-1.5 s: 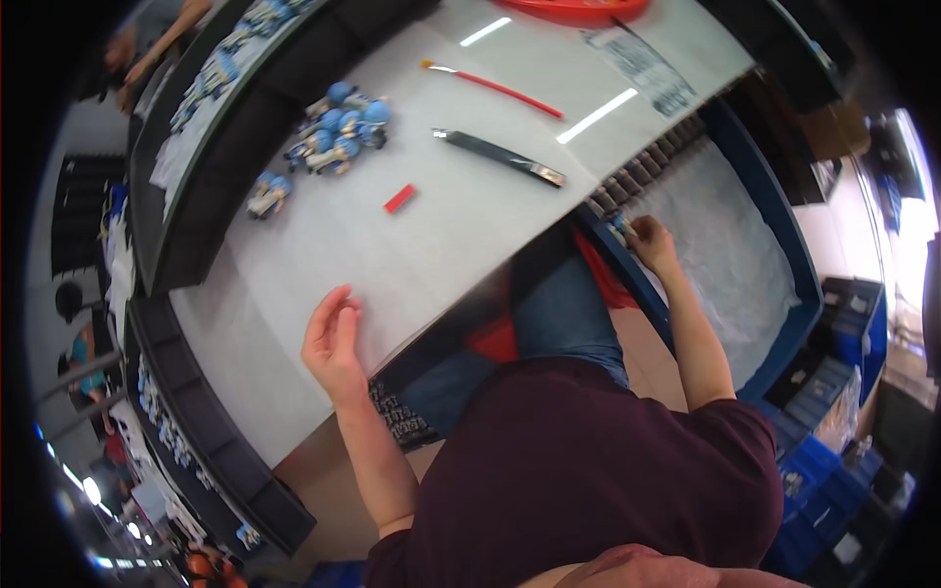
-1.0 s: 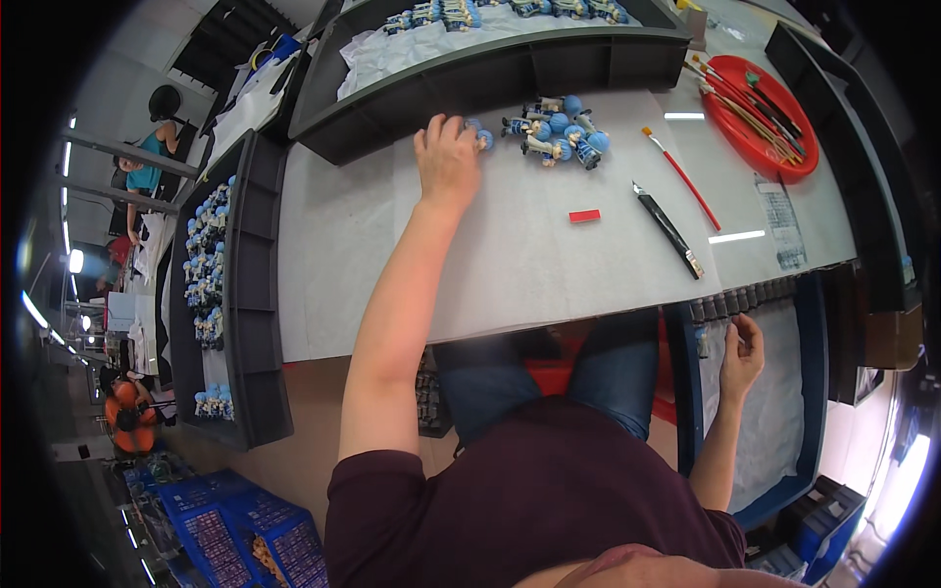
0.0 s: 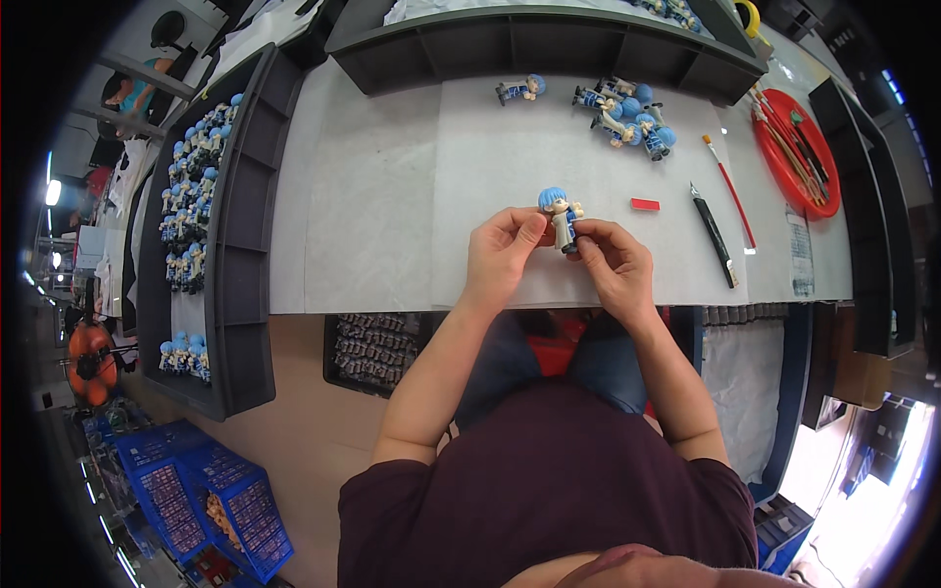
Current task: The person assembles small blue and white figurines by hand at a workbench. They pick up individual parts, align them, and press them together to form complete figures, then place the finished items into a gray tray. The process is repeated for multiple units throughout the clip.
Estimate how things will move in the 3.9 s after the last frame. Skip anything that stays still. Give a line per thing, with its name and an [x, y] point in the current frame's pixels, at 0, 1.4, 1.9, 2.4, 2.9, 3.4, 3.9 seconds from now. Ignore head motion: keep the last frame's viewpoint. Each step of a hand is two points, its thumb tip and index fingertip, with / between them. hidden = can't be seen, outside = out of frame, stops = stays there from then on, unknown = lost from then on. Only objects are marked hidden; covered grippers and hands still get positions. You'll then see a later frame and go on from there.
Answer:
blue-haired figurine: [560, 219] [544, 227] [542, 228] [551, 226] stops
left hand: [546, 222]/[545, 214] [523, 208]/[535, 198] [520, 207]/[535, 198] [536, 221]/[538, 195] [536, 228]/[534, 191] stops
right hand: [580, 242]/[573, 224] [554, 264]/[562, 225] [559, 256]/[562, 224] [564, 259]/[585, 209] [569, 248]/[582, 206] [567, 250]/[583, 209] [564, 254]/[577, 214]

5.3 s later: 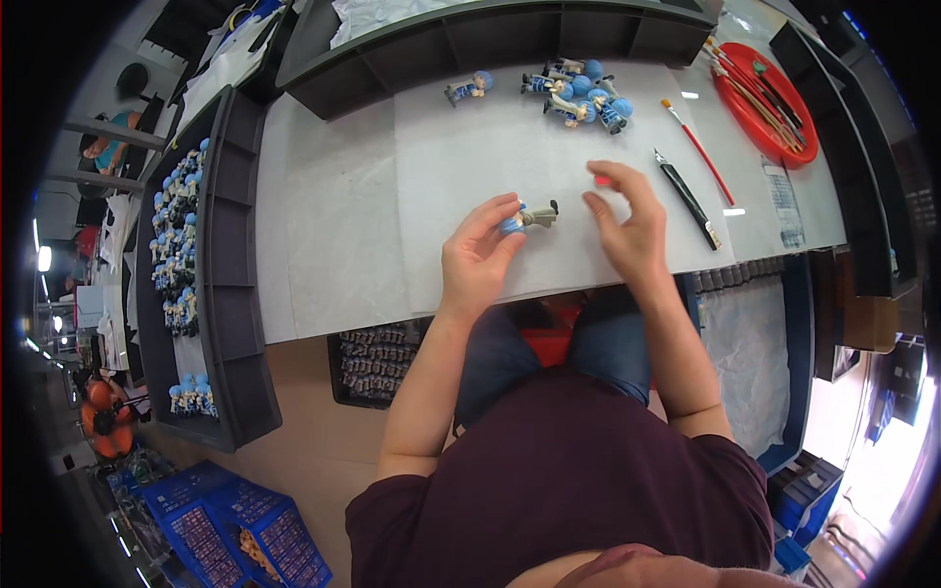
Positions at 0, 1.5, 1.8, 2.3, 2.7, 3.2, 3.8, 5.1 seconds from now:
blue-haired figurine: [528, 218] [534, 230] [536, 230] [540, 229] [542, 229] [542, 242] [715, 317] [708, 309]
blue-haired figurine: [569, 109] [569, 109] [569, 109] [569, 109] [569, 109] [569, 109] [569, 109] [579, 139]
left hand: [521, 237]/[518, 201] [544, 251]/[537, 227] [545, 253]/[538, 226] [547, 251]/[539, 226] [544, 254]/[537, 229] [535, 263]/[535, 223] [529, 261]/[530, 234] [589, 148]/[587, 121]
right hand: [586, 200]/[589, 171] [552, 220]/[552, 207] [561, 221]/[561, 210] [572, 214]/[574, 208] [594, 191]/[598, 184] [596, 249]/[591, 227] [714, 324]/[724, 321] [748, 298]/[758, 287]

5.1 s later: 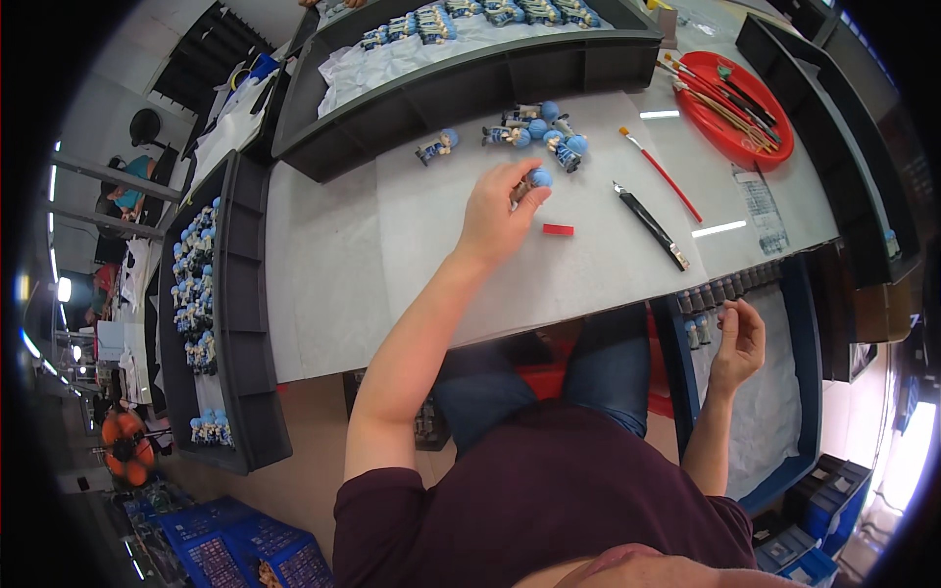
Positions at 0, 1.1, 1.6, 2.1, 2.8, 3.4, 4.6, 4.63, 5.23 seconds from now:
blue-haired figurine: [531, 184] [477, 259] [477, 258] [477, 258] [475, 258] [477, 253] [481, 253] [483, 253] [763, 315]
left hand: [540, 190]/[535, 164] [457, 244]/[469, 236] [458, 244]/[469, 238] [461, 248]/[470, 239] [460, 248]/[471, 234] [468, 259]/[467, 232] [471, 266]/[468, 239] [472, 267]/[469, 240] [452, 264]/[456, 246]
right hand: [726, 311]/[736, 298] [506, 273]/[496, 249] [496, 284]/[497, 246] [501, 283]/[498, 243] [504, 283]/[501, 239] [516, 277]/[512, 224] [509, 273]/[508, 234] [507, 272]/[506, 239] [751, 322]/[757, 320]

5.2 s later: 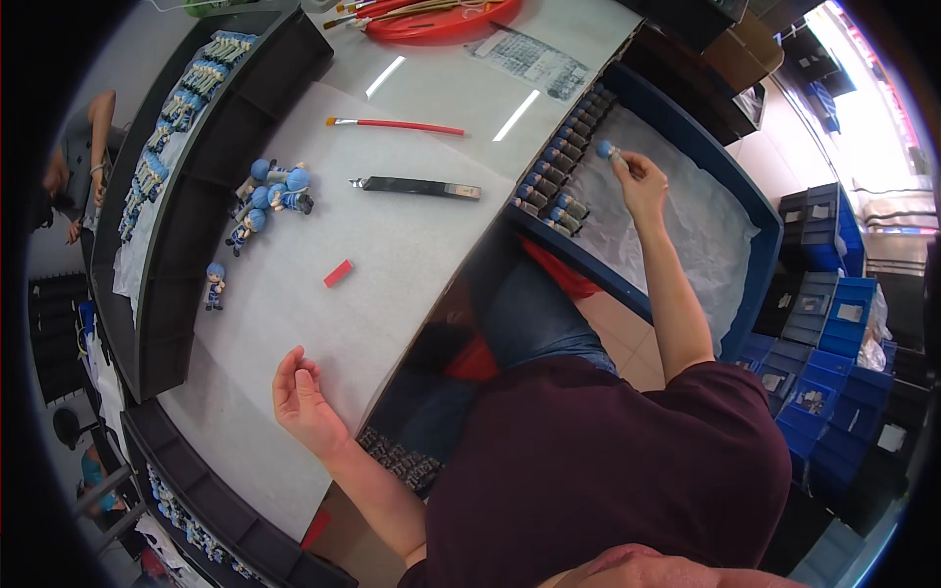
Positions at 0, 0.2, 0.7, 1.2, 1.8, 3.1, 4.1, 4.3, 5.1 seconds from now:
blue-haired figurine: [613, 154] [584, 189] [578, 193] stops
blue-haired figurine: [215, 287] [215, 287] [215, 287] [237, 303] [312, 356] [314, 350] [316, 341] stops
left hand: [299, 371]/[290, 354] [300, 370]/[291, 353] [286, 323]/[280, 309] [249, 295]/[233, 281] [281, 366]/[280, 337] [294, 366]/[286, 343] [303, 367]/[278, 343] [300, 366]/[282, 343] [303, 365]/[285, 344]
right hand: [613, 163]/[618, 156] [588, 193]/[594, 187] [588, 181]/[601, 170] [554, 188]/[552, 165] [333, 346]/[316, 338] [338, 357]/[313, 333] [337, 354]/[309, 315] [331, 354]/[311, 319] [343, 355]/[309, 318]

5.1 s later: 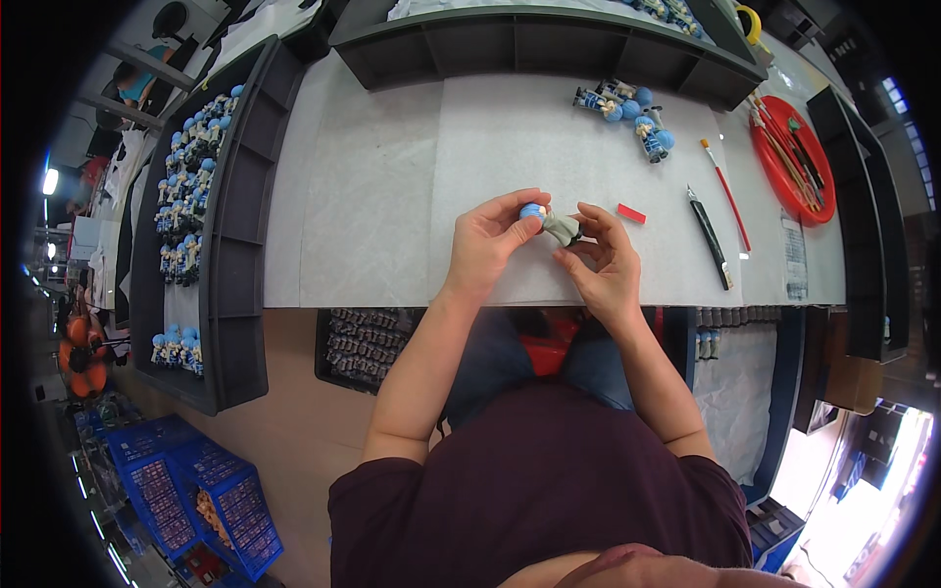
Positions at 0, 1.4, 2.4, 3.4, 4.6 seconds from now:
blue-haired figurine: [550, 223] [768, 301] [724, 344] stops
blue-haired figurine: [659, 144] [659, 144] [659, 144] [627, 141] [549, 205]
left hand: [537, 219]/[539, 191] [500, 211]/[511, 195] [604, 179]/[615, 162] [629, 152]/[611, 135] [532, 189]/[541, 174]
right hand: [560, 252]/[580, 205] [764, 319]/[780, 315] [734, 342]/[741, 346] [658, 216]/[659, 200] [569, 235]/[562, 202]

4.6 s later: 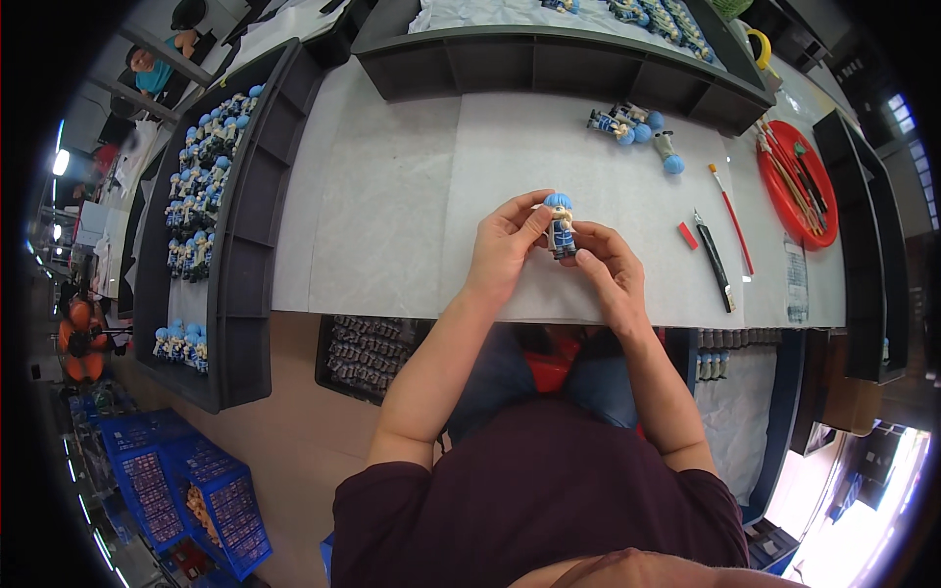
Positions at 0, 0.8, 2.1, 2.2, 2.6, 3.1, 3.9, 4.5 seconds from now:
blue-haired figurine: [560, 225] [561, 230] [570, 226] [568, 229] [580, 245] [574, 246] [576, 258] [578, 262]
left hand: [545, 208]/[554, 194] [540, 204]/[549, 200] [550, 227]/[553, 191] [559, 236]/[561, 200] [577, 254]/[571, 236] [580, 255]/[574, 236] [585, 263]/[574, 251] [586, 265]/[581, 252]
right hand: [578, 254]/[573, 223] [564, 263]/[574, 223] [571, 256]/[588, 217] [571, 258]/[587, 220] [687, 242]/[698, 216] [686, 236]/[676, 221] [608, 234]/[611, 207] [635, 225]/[642, 203]

